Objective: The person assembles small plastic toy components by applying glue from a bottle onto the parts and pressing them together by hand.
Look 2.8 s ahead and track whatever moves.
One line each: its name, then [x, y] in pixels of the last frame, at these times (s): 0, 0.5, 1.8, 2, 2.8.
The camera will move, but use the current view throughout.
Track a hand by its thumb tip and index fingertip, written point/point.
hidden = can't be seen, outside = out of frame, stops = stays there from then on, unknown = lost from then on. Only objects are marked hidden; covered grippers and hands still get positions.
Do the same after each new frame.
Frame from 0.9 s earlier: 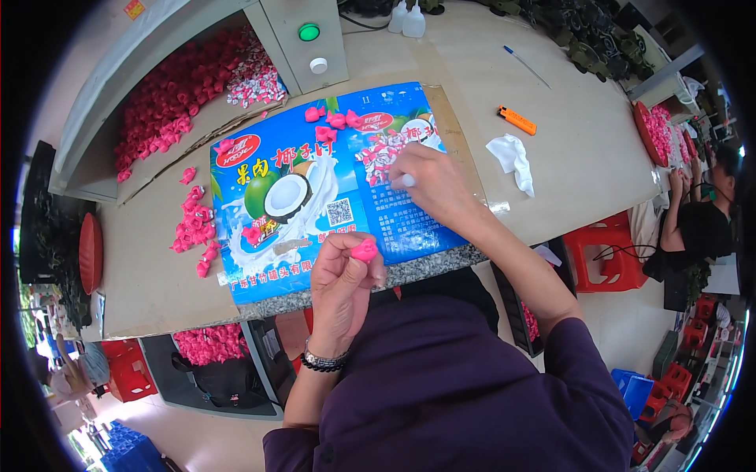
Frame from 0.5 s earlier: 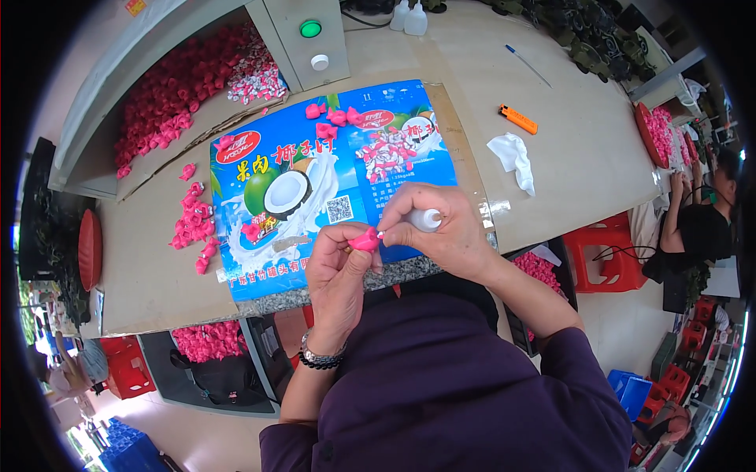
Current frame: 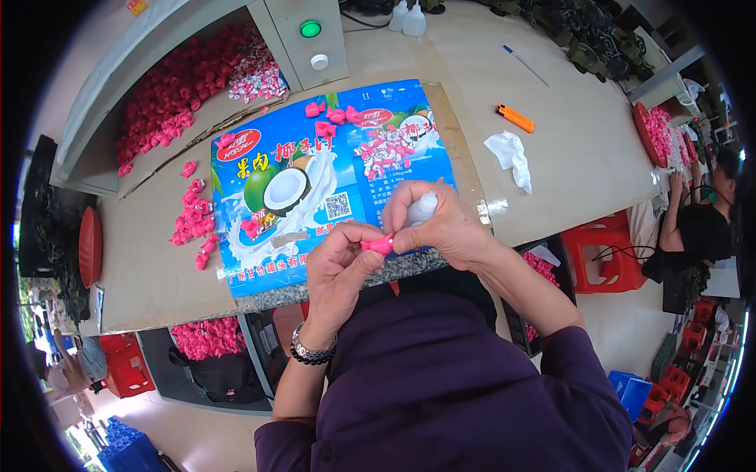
small white glue bottle: [422, 209] [426, 210] [436, 208] [443, 207] [442, 202]
pink plastic toy piece: [377, 245] [378, 246] [263, 212] stops
pink plastic toy piece: [325, 129] [325, 129] [330, 125] [323, 127] [361, 222]
left hand: [378, 250]/[376, 239] [381, 253]/[379, 240] [340, 140]/[322, 124] [329, 138]/[312, 129] [330, 214]/[364, 215]
right hand: [388, 249]/[399, 229] [389, 250]/[405, 226] [401, 219]/[411, 212] [408, 216]/[417, 209] [445, 209]/[450, 184]

